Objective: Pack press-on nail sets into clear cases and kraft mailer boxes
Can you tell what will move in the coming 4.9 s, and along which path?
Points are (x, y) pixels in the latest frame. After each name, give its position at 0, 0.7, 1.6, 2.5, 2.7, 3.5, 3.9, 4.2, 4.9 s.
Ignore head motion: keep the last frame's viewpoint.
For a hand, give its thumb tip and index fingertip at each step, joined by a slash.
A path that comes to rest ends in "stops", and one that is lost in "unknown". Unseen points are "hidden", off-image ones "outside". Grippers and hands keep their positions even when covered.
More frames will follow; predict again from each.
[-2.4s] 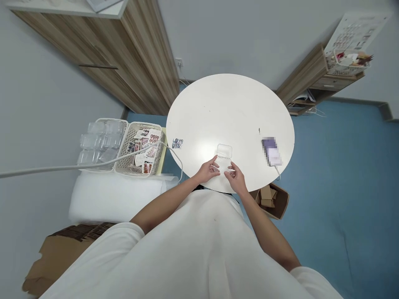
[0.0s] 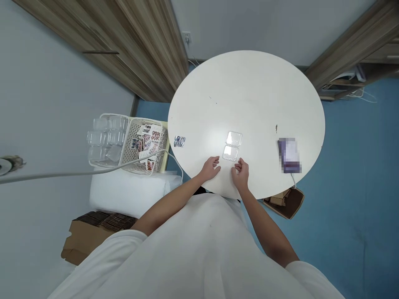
clear hinged plastic case: (233, 146) (233, 146) (233, 146) (233, 146) (233, 146) (226, 155) (223, 162) (218, 167) (219, 175)
card of dark press-on nails: (180, 141) (178, 142) (190, 148) (231, 153) (231, 153) (225, 162) (221, 169) (215, 176) (215, 187)
left hand: (218, 167)/(220, 157) (180, 148)/(176, 134) (190, 154)/(189, 140) (224, 159)/(227, 146) (224, 160)/(226, 146) (221, 159)/(217, 160) (214, 165)/(215, 161) (209, 172)/(213, 168) (208, 182)/(212, 178)
right hand: (234, 168)/(240, 158) (189, 152)/(192, 140) (197, 155)/(199, 141) (232, 161)/(235, 147) (233, 161)/(235, 147) (229, 168)/(231, 156) (225, 176)/(230, 162) (226, 178)/(229, 166) (230, 177)/(232, 167)

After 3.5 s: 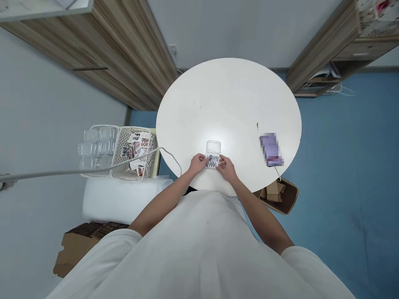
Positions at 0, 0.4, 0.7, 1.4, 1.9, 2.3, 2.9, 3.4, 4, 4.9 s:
clear hinged plastic case: (213, 155) (208, 161) (203, 167) (203, 174) (202, 181) (210, 177) (228, 174) (232, 174) (227, 169) (174, 146)
card of dark press-on nails: (212, 162) (206, 168) (201, 174) (200, 184) (201, 183) (209, 179) (228, 176) (232, 175) (227, 170) (173, 147)
left hand: (209, 159)/(205, 160) (200, 165)/(202, 162) (195, 172)/(200, 168) (194, 181)/(199, 178) (195, 178)/(199, 174) (202, 176)/(206, 173) (221, 177)/(223, 171) (227, 178)/(225, 173) (219, 176)/(217, 167) (172, 154)/(171, 146)
right hand: (217, 167)/(219, 155) (211, 174)/(216, 161) (211, 176)/(215, 164) (213, 174)/(216, 165) (215, 179)/(214, 173) (220, 182)/(221, 172) (233, 179)/(236, 168) (237, 178)/(239, 168) (232, 173)/(234, 164) (178, 154)/(183, 141)

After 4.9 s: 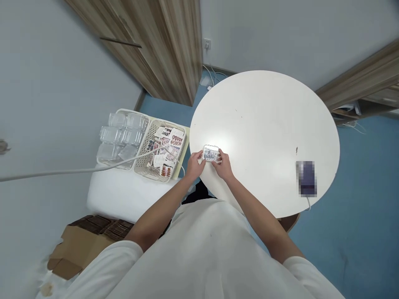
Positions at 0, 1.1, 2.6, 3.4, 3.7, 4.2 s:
clear hinged plastic case: (211, 154) (202, 142) stops
card of dark press-on nails: (211, 154) (201, 143) stops
left hand: (206, 161)/(204, 151) (197, 151)/(195, 143) (180, 208)/(176, 200) (149, 210)/(147, 202) (138, 200)/(144, 193) (142, 196)/(149, 195)
right hand: (212, 162)/(218, 149) (204, 153)/(208, 143) (200, 199)/(198, 192) (154, 208)/(152, 193) (156, 195)/(150, 182) (154, 206)/(143, 198)

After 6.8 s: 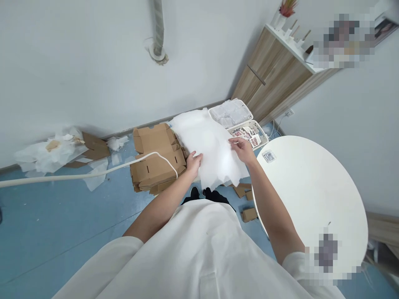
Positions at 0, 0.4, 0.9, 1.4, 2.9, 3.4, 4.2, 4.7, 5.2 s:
clear hinged plastic case: (269, 156) (269, 156) (269, 156) (269, 156) (269, 156) (269, 156) (269, 156) (269, 156) (278, 170)
card of dark press-on nails: (269, 156) (269, 156) (269, 156) (269, 156) (269, 156) (269, 156) (269, 156) (269, 156) (277, 171)
white foam wrapping sheet: (214, 151) (229, 155) (284, 180) (287, 204) (297, 202) stops
right hand: (232, 145)/(228, 141) (260, 164)/(250, 156) (304, 212)/(301, 201) (284, 231)/(285, 223) (284, 220)/(290, 213) (283, 225)/(286, 218) (285, 218)/(287, 212) (266, 170)/(269, 167) (269, 179)/(276, 175)

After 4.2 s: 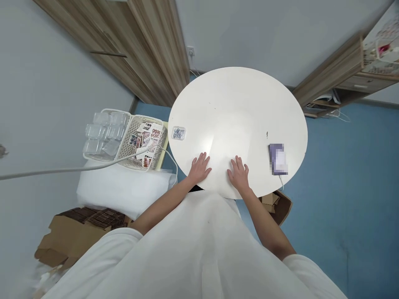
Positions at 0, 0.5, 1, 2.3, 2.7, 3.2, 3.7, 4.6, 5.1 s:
clear hinged plastic case: (179, 133) (179, 133) (193, 139) (225, 164) (225, 164) (225, 164) (225, 164) (222, 169) (222, 166)
card of dark press-on nails: (179, 133) (179, 133) (193, 140) hidden (223, 168) hidden hidden hidden hidden
left hand: (210, 168)/(209, 158) (175, 141)/(172, 133) (188, 147)/(190, 139) (215, 178)/(217, 167) (207, 175)/(210, 175) (210, 166)/(211, 164) (210, 164)/(211, 157) (217, 174)/(222, 165) (218, 166)/(220, 161)
right hand: (230, 170)/(231, 161) (185, 149)/(189, 139) (193, 153)/(199, 142) (231, 178)/(229, 176) (226, 187)/(227, 184) (236, 179)/(235, 178) (235, 170)/(239, 163) (223, 176)/(225, 169) (227, 168)/(227, 167)

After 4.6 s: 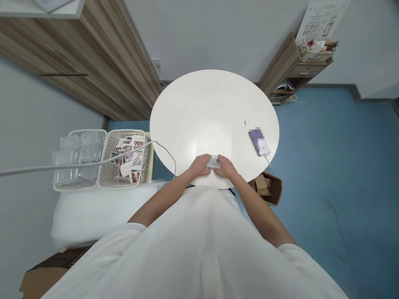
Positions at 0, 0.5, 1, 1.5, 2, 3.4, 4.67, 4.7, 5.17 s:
white foam wrapping sheet: (214, 141) (213, 138) (215, 138) (214, 140) (213, 150) (212, 153) stops
left hand: (210, 168)/(212, 159) (209, 160)/(210, 156) (202, 155)/(200, 156) (203, 155)/(198, 146) (208, 171)/(211, 161) (196, 159)/(194, 160) stops
right hand: (215, 169)/(216, 162) (217, 160)/(217, 159) (224, 155)/(223, 155) (225, 156)/(229, 147) (217, 171)/(216, 163) (227, 161)/(230, 155) (222, 157)/(222, 159) (222, 157)/(222, 159) (223, 156)/(223, 156)

